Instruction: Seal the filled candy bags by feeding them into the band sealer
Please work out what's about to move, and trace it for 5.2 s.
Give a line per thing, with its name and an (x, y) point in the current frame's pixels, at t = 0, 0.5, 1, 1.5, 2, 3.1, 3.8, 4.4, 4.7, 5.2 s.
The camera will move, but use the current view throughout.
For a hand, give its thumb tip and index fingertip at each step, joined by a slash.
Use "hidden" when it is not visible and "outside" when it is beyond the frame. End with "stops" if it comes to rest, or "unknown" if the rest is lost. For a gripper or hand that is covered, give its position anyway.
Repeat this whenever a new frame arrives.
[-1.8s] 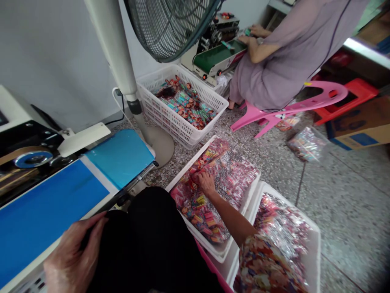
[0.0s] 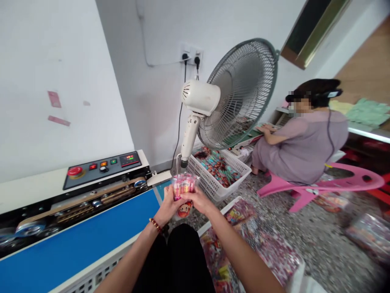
stack of pink candy bags: (184, 194) (174, 192) stops
pink cartoon candy bag: hidden hidden hidden (162, 194) (152, 200) (63, 245) (63, 245) hidden hidden hidden
pink cartoon candy bag: hidden hidden hidden hidden hidden (163, 194) (118, 208) (2, 274) (2, 274) hidden
pink cartoon candy bag: hidden hidden hidden hidden hidden hidden hidden (164, 194) (161, 195) (115, 217)
left hand: (188, 197)/(180, 187) (168, 189)/(165, 190) (165, 185)/(161, 190) (162, 185)/(159, 190) (147, 192)/(149, 195) (158, 190)/(159, 193) (137, 198)/(134, 198) (162, 189)/(160, 192) (153, 190)/(152, 193) (143, 195)/(141, 196)
right hand: (180, 197)/(178, 190) (169, 190)/(170, 187) (169, 187)/(169, 184) stops

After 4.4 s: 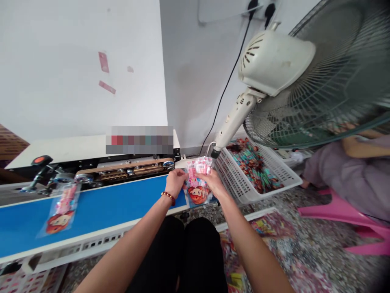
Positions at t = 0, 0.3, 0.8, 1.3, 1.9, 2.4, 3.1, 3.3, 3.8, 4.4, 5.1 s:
pink cartoon candy bag: (192, 182) (188, 182) (143, 190) (143, 190) (143, 190) hidden hidden hidden hidden hidden hidden
pink cartoon candy bag: hidden hidden hidden hidden (191, 185) (177, 183) (116, 197) (116, 197) (116, 197) hidden hidden
pink cartoon candy bag: hidden hidden hidden hidden hidden hidden (192, 184) (189, 180) (145, 183) (78, 204) (78, 204)
pink cartoon candy bag: hidden hidden hidden hidden hidden hidden hidden hidden hidden (191, 184) (147, 184)
left hand: (189, 175)/(187, 178) (180, 173)/(179, 177) (170, 176)/(168, 177) (190, 177)/(189, 179) (187, 173)/(183, 175) (169, 171)/(168, 173) (188, 173)/(189, 176) (182, 172)/(182, 175) (164, 178)/(161, 180) (184, 173)/(184, 177) (165, 177)/(161, 175)

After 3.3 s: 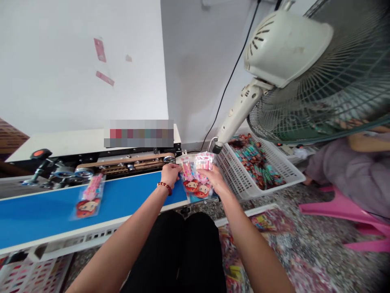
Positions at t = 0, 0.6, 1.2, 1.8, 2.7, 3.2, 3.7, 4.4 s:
pink cartoon candy bag: (189, 176) (145, 178) (77, 198) (77, 198) hidden hidden hidden hidden
pink cartoon candy bag: hidden hidden (191, 179) (146, 179) (31, 211) hidden hidden hidden
pink cartoon candy bag: hidden hidden hidden hidden (156, 184) (100, 196) (100, 196) hidden
pink cartoon candy bag: hidden hidden hidden hidden hidden (190, 178) (152, 183) (62, 203)
left hand: (182, 168)/(182, 171) (164, 173)/(161, 175) (184, 169)/(184, 172) (164, 173)/(161, 171) (154, 170)/(150, 170) (181, 170)/(182, 174) (155, 172)/(152, 171) (174, 171)/(174, 176)

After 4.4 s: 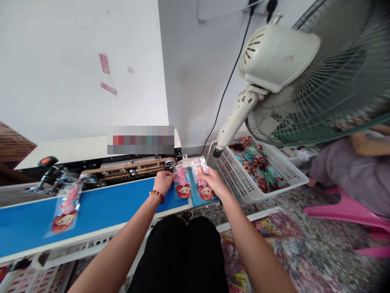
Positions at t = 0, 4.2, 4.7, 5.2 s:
left hand: (175, 175)/(175, 180) (197, 218)/(196, 212) (201, 219)/(199, 214) (202, 220)/(199, 214)

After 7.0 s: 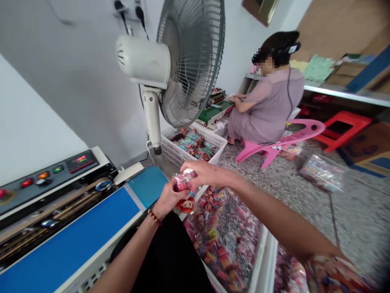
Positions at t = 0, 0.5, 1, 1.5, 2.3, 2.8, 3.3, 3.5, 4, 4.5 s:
stack of pink candy bags: (185, 190) (161, 179) (152, 177) (153, 178) (144, 182) stops
pink cartoon candy bag: hidden hidden hidden (107, 186) (77, 226) outside outside outside hidden hidden
pink cartoon candy bag: hidden hidden hidden hidden hidden hidden (131, 189) (128, 190) (94, 223) outside
left hand: (192, 191)/(188, 181) (163, 178)/(160, 171) (142, 176)/(143, 174) (131, 178)/(131, 184) (84, 211)/(82, 215) (129, 182)/(129, 187) (125, 185)/(127, 188) (121, 188)/(123, 192) (86, 209)/(87, 212) (119, 189)/(123, 190)
right hand: (190, 182)/(183, 174) (157, 179)/(155, 174) (143, 174)/(146, 171) (143, 178)/(144, 173) (135, 181)/(137, 177) (134, 180)/(136, 178) (137, 179)/(139, 176) (138, 179)/(140, 176) (139, 180)/(140, 176) (135, 180)/(138, 176)

